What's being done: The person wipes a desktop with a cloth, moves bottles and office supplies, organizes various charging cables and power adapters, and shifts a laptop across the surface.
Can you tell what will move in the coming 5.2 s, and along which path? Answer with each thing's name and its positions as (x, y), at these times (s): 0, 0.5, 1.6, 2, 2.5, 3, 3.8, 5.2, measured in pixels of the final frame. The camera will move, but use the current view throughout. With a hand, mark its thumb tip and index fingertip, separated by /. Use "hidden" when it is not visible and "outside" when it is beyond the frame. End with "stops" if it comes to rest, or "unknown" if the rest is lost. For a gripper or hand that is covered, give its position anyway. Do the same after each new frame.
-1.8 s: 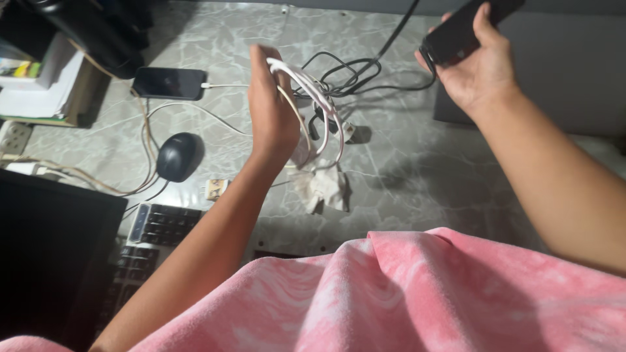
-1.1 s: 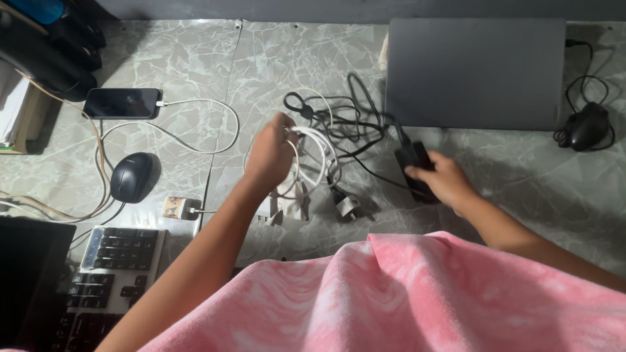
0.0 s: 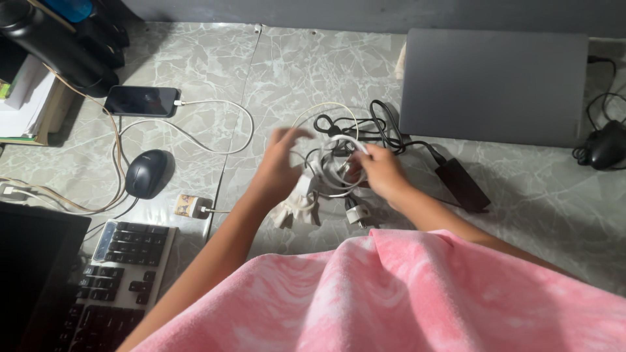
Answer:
white charger with coiled white cable: (337, 164) (344, 166) (362, 101) (384, 82) (394, 101) (429, 113) (531, 233) outside
left hand: (295, 171)/(313, 141) (236, 219)/(238, 210) (287, 141)/(285, 136) (325, 99)/(376, 115) (362, 123)/(378, 162) (366, 187)/(352, 188) (479, 208)/(473, 173) outside
right hand: (355, 154)/(352, 161) (360, 170)/(362, 149) (371, 61)/(372, 90) (415, 21)/(406, 48) (442, 59)/(434, 77) (478, 78)/(466, 95) (546, 187)/(525, 204) outside

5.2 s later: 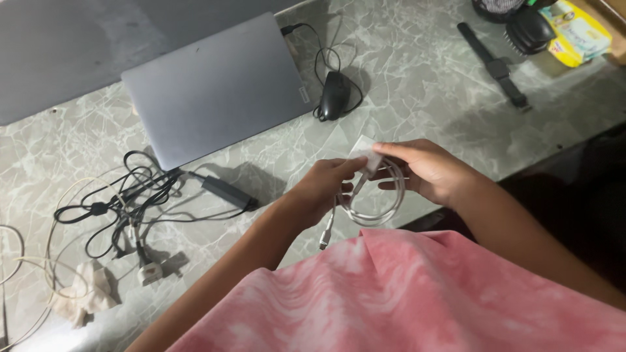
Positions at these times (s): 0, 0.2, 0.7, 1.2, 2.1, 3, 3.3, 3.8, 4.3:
white charger with coiled white cable: (372, 191) (388, 163) (430, 14) (409, 35) (417, 18) stops
patterned charger with cream cable: (44, 264) (44, 264) (44, 264) (44, 264) (44, 264) (44, 264) (44, 264) outside outside
left hand: (362, 159)/(370, 171) (380, 135)/(382, 139) (385, 76)/(371, 93) (383, 89)/(375, 106) (363, 106)/(360, 116) (106, 278)/(101, 271) (87, 273)/(68, 275) outside/(19, 288) (12, 347)/(18, 347)
right hand: (382, 145)/(372, 159) (412, 122)/(398, 134) outside/(453, 3) (430, 32)/(422, 30) (432, 35)/(430, 39) (217, 205)/(212, 203) (194, 232)/(189, 230) (199, 227)/(194, 225) (133, 230)/(128, 231)

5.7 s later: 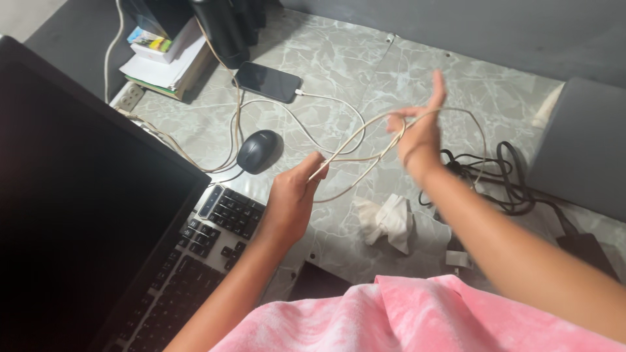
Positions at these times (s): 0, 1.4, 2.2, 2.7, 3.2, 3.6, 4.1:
patterned charger with cream cable: (347, 161) (389, 277) (510, 304) outside outside outside outside
left hand: (319, 175)/(321, 166) (439, 224)/(422, 229) (546, 231)/(549, 248) outside outside outside outside
right hand: (392, 118)/(434, 73) outside outside outside outside outside outside

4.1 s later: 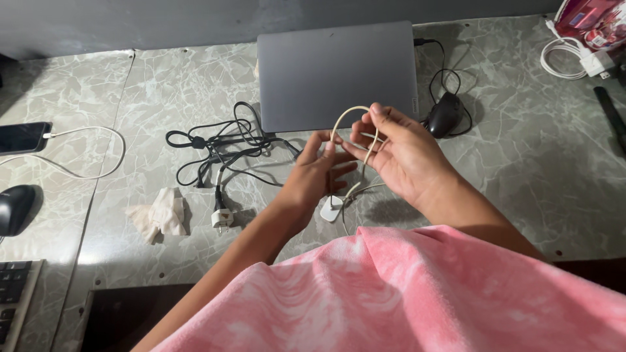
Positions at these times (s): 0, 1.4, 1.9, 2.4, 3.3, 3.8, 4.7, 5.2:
patterned charger with cream cable: (331, 208) (327, 170) (312, 148) (328, 161) (291, 121) (285, 131) (346, 183) (345, 179)
left hand: (331, 143)/(340, 143) (319, 172)/(292, 128) (293, 134)/(304, 148) (309, 141)/(325, 148) (269, 108)/(282, 116) (275, 108)/(289, 124) (332, 127)/(324, 161) (307, 119)/(309, 148)
right hand: (379, 106)/(372, 116) (346, 176)/(339, 176) (359, 154)/(357, 156) (341, 130)/(337, 133) (344, 192)/(326, 184) (370, 140)/(374, 150) (398, 118)/(389, 121) (359, 151)/(343, 179)

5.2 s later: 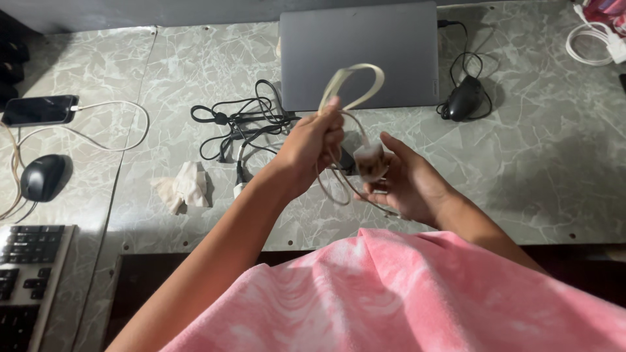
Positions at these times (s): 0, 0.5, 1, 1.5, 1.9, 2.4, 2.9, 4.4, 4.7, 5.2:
patterned charger with cream cable: (368, 161) (370, 172) (462, 149) (573, 116) (590, 79) (609, 23) (609, 31) hidden hidden hidden
left hand: (333, 98)/(333, 128) (339, 112)/(359, 136) (440, 97)/(450, 123) (525, 74)/(521, 95) (597, 54)/(567, 67) (599, 3)/(533, 31) (578, 20)/(542, 9) (340, 194)/(343, 192) (258, 254)/(263, 248) (228, 257)/(229, 249)
right hand: (383, 133)/(364, 161) (383, 153)/(351, 164) (493, 127)/(453, 129) (604, 90)/(573, 96) (601, 74)/(597, 61) (617, 17)/(617, 9) (611, 34)/(621, 31) (384, 173)/(377, 159) (314, 218)/(309, 204) (281, 212)/(274, 202)

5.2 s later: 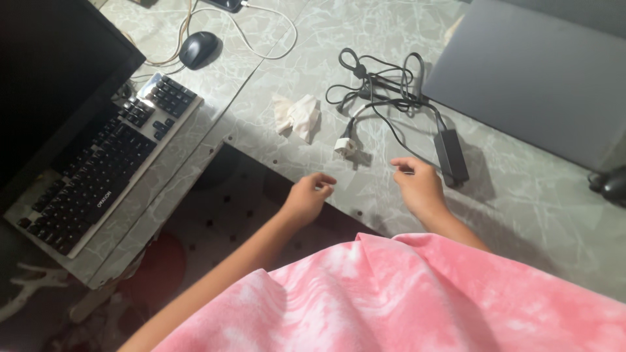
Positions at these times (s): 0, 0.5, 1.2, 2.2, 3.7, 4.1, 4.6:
crumpled white cloth: (296, 116) (296, 116) (265, 123) (331, 36) (318, 72) (315, 129) (311, 138)
white phone charging cable: (276, 57) (276, 57) (276, 57) (256, 12) (274, 40) (261, 47) (261, 47)
left hand: (330, 189)/(331, 182) (296, 159)/(298, 155) (247, 81)/(252, 72) (253, 19)/(256, 20) (277, 51)/(282, 46) (292, 88)/(299, 82) (370, 128)/(386, 78)
right hand: (398, 175)/(394, 164) (339, 149)/(333, 135) (257, 149)/(252, 116) (305, 39)/(320, 28) (291, 95)/(309, 70) (297, 160)/(304, 131) (433, 156)/(458, 134)

